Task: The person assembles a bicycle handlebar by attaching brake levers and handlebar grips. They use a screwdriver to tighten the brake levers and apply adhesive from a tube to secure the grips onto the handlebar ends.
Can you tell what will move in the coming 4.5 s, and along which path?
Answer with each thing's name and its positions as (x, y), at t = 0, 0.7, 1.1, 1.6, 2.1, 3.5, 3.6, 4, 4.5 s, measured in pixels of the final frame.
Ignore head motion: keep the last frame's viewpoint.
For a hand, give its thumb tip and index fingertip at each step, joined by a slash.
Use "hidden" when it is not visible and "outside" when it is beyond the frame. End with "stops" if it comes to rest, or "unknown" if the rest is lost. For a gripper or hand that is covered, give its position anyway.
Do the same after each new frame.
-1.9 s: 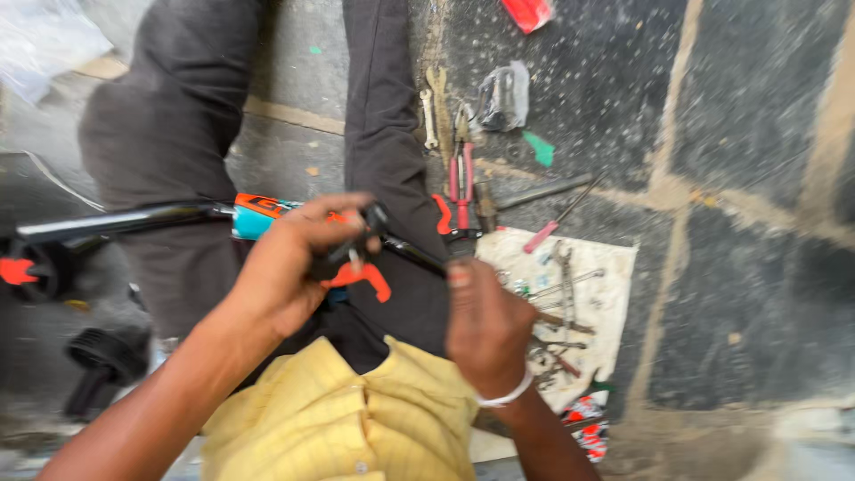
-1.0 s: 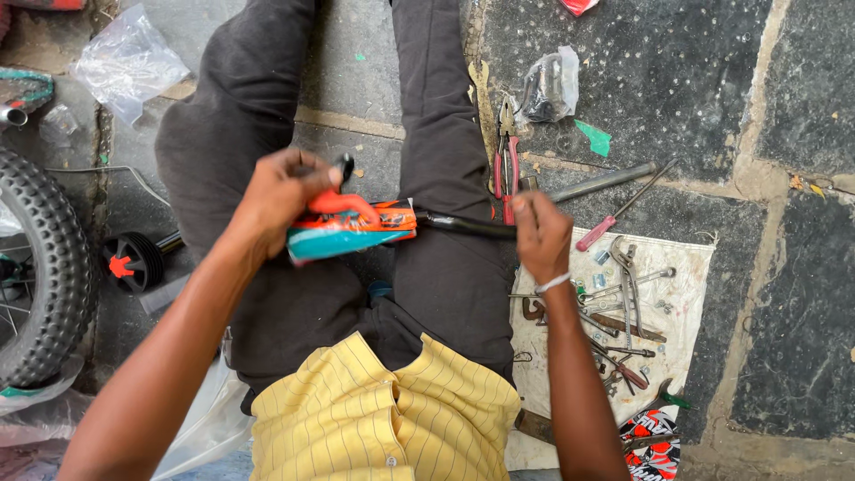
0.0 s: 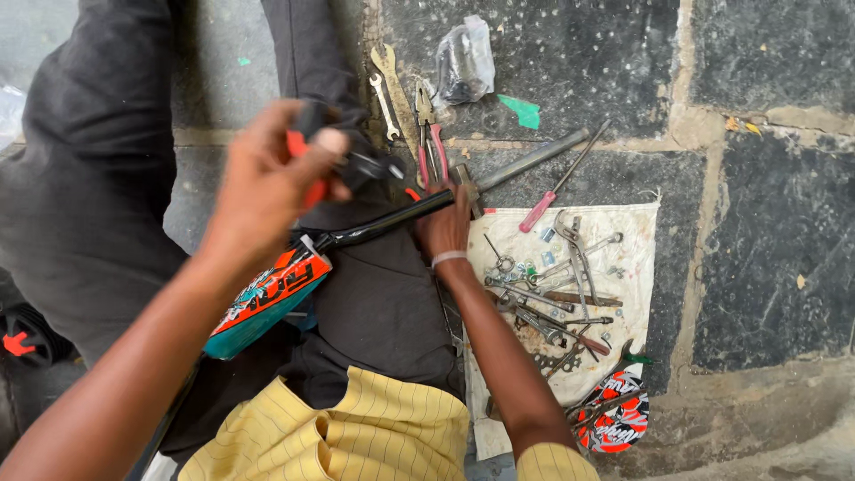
red and black brake lever: (327, 154) (357, 151) (172, 96) (254, 174) hidden (254, 170) stops
red and black brake lever: (417, 199) (417, 199) (417, 199) (417, 199) (439, 252) (344, 291) (333, 285) (318, 302) (303, 322)
pink-handled pliers: (429, 136) (501, 163) (489, 235) (475, 227) (523, 264) (433, 295) hidden hidden hidden
thin dark hex key: (492, 247) (492, 247) (492, 247) hidden hidden (500, 245) (454, 297) (415, 287) (423, 294)
left hand: (342, 144)/(335, 128) (357, 128)/(364, 132) (162, 91)/(158, 91) (245, 156)/(231, 158) (265, 158)/(264, 154) (380, 300)/(383, 243) (378, 296)/(376, 234) (374, 307)/(379, 251) (356, 317)/(361, 265)
right hand: (431, 201)/(436, 182) (497, 179)/(499, 150) (487, 260)/(506, 240) (459, 239)/(471, 244) (488, 267)/(503, 262) (489, 271)/(482, 268) (457, 313)/(446, 302) (424, 317)/(408, 312) (415, 324)/(406, 307)

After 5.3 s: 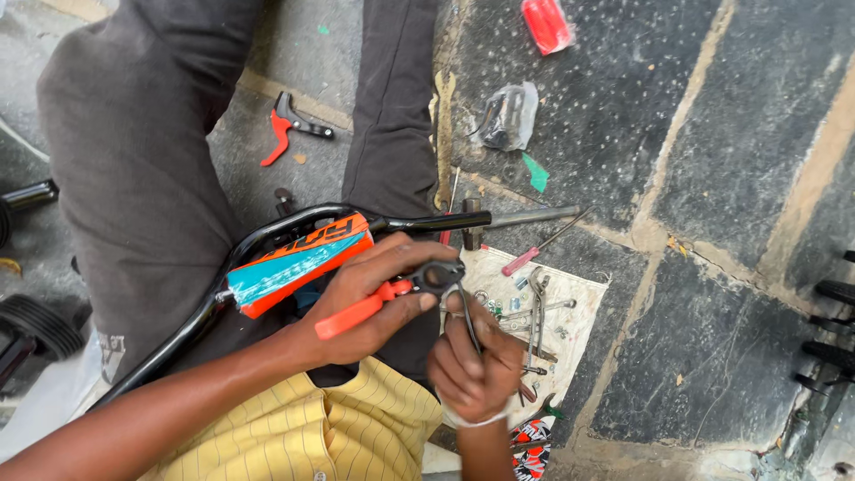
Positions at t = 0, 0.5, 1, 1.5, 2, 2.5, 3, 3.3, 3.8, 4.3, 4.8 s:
red and black brake lever: (398, 287) (397, 314) (394, 281) (396, 291) (389, 316) (391, 328) (399, 296) (401, 232) (393, 113) (491, 159) (474, 178)
pink-handled pliers: (445, 300) (445, 300) (445, 300) (445, 300) (445, 300) (445, 300) (445, 300) (445, 300) (445, 300) (421, 288) (503, 283)
thin dark hex key: (466, 315) (469, 340) (473, 308) (467, 295) (479, 326) (480, 342) (472, 304) (457, 297) (496, 274) (478, 279) (478, 279)
left hand: (424, 304)/(447, 257) (428, 333)/(456, 289) (419, 296)/(445, 243) (412, 293)/(444, 242) (423, 323)/(446, 273) (419, 327)/(427, 293) (431, 313)/(433, 262) (409, 272)/(379, 243) (396, 138)/(391, 117) (486, 165)/(478, 152) (478, 173)/(468, 169)
right hand: (481, 323)/(446, 304) (485, 330)/(480, 364) (509, 323)/(450, 295) (456, 320)/(452, 305) (504, 339)/(483, 357) (524, 387)/(484, 341) (497, 333)/(501, 313) (487, 317)/(487, 302) (497, 282)/(499, 284) (405, 305)/(412, 299) (487, 303)/(492, 291)

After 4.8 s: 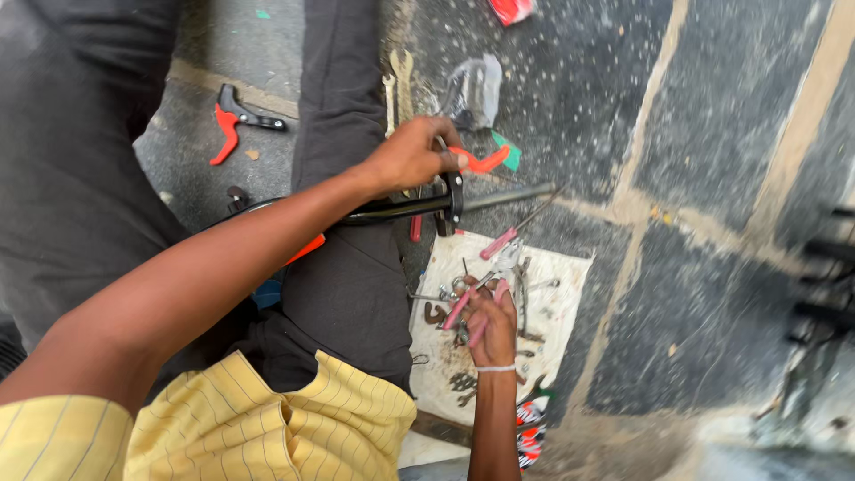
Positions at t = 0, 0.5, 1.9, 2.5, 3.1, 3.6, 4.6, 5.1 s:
black handlebar with orange and teal pad: (297, 243) (297, 243) (297, 243) (297, 243) (280, 233) (259, 259) (279, 255) (288, 230)
red and black brake lever: (461, 166) (464, 168) (472, 160) (443, 161) (465, 160) (445, 324) (450, 302) (396, 293)
pink-handled pliers: (486, 283) (499, 254) (457, 250) (445, 295) hidden hidden hidden hidden
left hand: (466, 160)/(455, 155) (462, 159)/(456, 152) (478, 137)/(456, 144) (358, 230)/(344, 222) (268, 244)/(257, 221) (217, 201)/(228, 214) (233, 221)/(230, 217) (234, 229)/(204, 199)
right hand: (480, 299)/(485, 285) (485, 277)/(495, 257) (462, 260)/(468, 249) (429, 299)/(439, 300) (452, 159)/(472, 128) (410, 367)/(460, 275) (396, 320)/(397, 236) (284, 130)/(285, 101)

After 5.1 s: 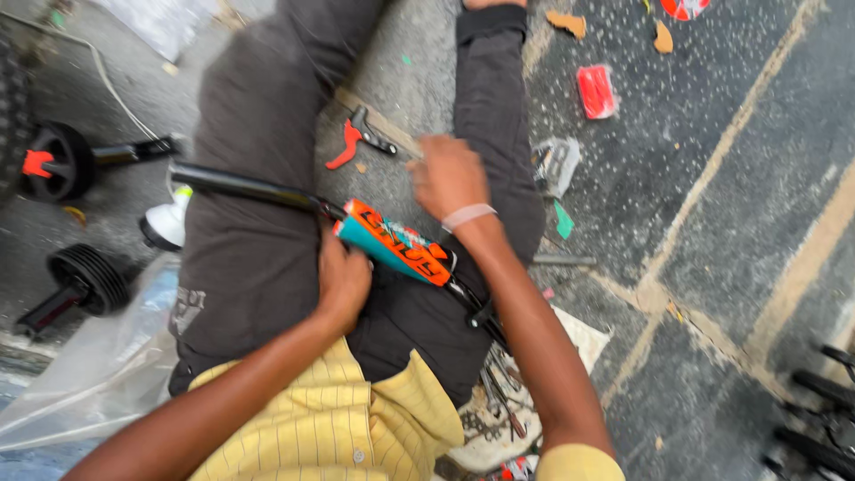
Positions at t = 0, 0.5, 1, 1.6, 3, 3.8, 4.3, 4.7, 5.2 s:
black handlebar with orange and teal pad: (394, 244) (397, 222) (386, 210) (404, 207) (409, 205) (408, 202) (439, 172) (567, 340) outside
red and black brake lever: (355, 135) (425, 77) (109, 75) (185, 45) (223, 49) hidden hidden hidden (505, 211)
red and black brake lever: (484, 314) (510, 285) (489, 288) (504, 261) (519, 256) (536, 293) (566, 314) outside outside
pink-handled pliers: hidden hidden hidden hidden hidden hidden (461, 292) (474, 300) (602, 367)
left hand: (356, 233)/(333, 204) (369, 267)/(375, 269) (164, 128)/(175, 122) (146, 30)/(206, 91) (247, 73)/(225, 95) (190, 65)/(218, 83) (296, 86)/(320, 114) (460, 271)/(478, 282) outside/(537, 433)
right hand: (415, 166)/(421, 145) (421, 128)/(439, 133) (271, 203)/(282, 151) (287, 148)/(278, 114) (307, 144)/(289, 109) (579, 273)/(597, 257) (471, 314)/(474, 308) (474, 304)/(471, 309) (584, 373)/(598, 357)

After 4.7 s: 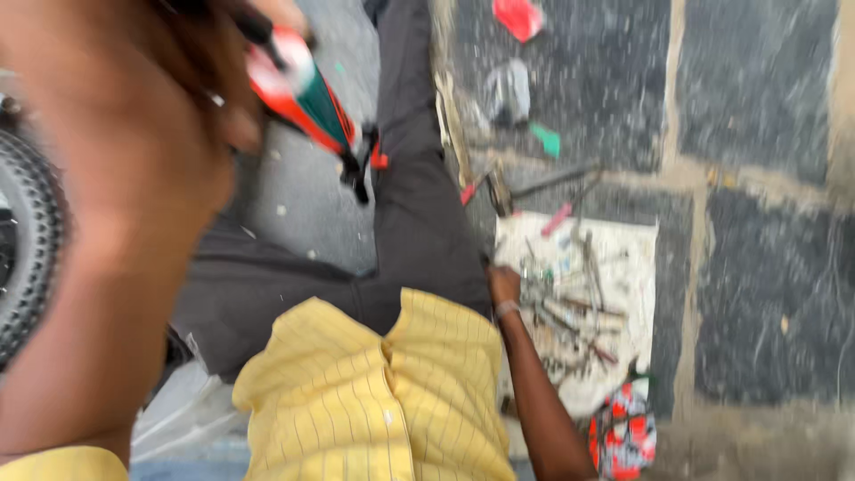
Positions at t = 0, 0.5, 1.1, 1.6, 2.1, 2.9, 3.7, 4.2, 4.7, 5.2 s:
black handlebar with orange and teal pad: (305, 91) (230, 156) (274, 192) (284, 185) (295, 181) (315, 170) (309, 165) (311, 174) (311, 173) (311, 162)
red and black brake lever: hidden outside (376, 163) (406, 145) (419, 131) (437, 116) (410, 102) (419, 112) (416, 106) (411, 109)
red and black brake lever: (367, 154) (276, 205) hidden hidden hidden hidden hidden hidden hidden hidden
pink-handled pliers: (489, 265) (564, 224) (462, 284) (454, 226) (469, 210) (460, 230) (529, 281) (634, 182) (485, 185) (482, 221)
left hand: (105, 10)/(183, 54) (65, 36)/(166, 63) (396, 219)/(366, 189) (419, 225)/(384, 196) (398, 226)/(382, 173) (386, 194)/(369, 166) (377, 183)/(361, 161) (384, 186)/(367, 164) (374, 183)/(368, 158) (367, 192)/(364, 154)
right hand: (491, 268)/(491, 275) (556, 240)/(564, 222) (502, 304)/(516, 272) (557, 218)/(535, 174) (531, 223)/(518, 178) (512, 247)/(503, 200) (527, 277)/(535, 256) (521, 227)/(514, 188) (503, 191)/(494, 172) (475, 209)/(473, 208)

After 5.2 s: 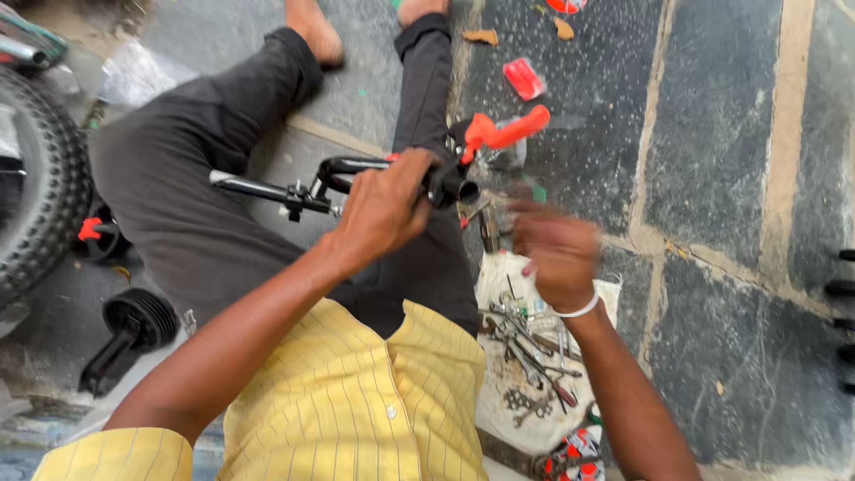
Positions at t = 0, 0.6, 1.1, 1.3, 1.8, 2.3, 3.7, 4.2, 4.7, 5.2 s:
black handlebar with orange and teal pad: (381, 171) (371, 173) (364, 185) (355, 181) (331, 73) (421, 160) (401, 201) (342, 199) (342, 190) (341, 181)
red and black brake lever: (470, 142) (460, 143) (443, 152) (425, 141) outside (215, 11) (232, 121) (229, 156) (233, 138) (237, 120)
red and black brake lever: hidden hidden hidden hidden (464, 95) (559, 191) (574, 221) (451, 203) stops
pink-handled pliers: (528, 227) (667, 277) (461, 248) (547, 266) hidden hidden hidden (478, 286) hidden hidden
packet of red handlebar grips: (524, 79) (524, 79) (524, 79) (524, 79) (524, 79) (524, 79) (524, 79) (524, 79) (524, 79) (474, 91)
left hand: (420, 204)/(427, 171) (410, 200)/(412, 119) (412, 198)/(401, 114) (429, 183)/(403, 142) outside (184, 52)/(247, 50) (273, 197)/(280, 152) (259, 221)/(255, 172) unknown
right hand: (523, 217)/(517, 220) (575, 263)/(554, 249) (479, 257)/(478, 251) (524, 293)/(522, 295) (440, 258)/(441, 255) (426, 159)/(412, 153) (433, 200)/(436, 190) (397, 350)/(393, 335) (512, 127)/(525, 127) (521, 156)/(520, 155)

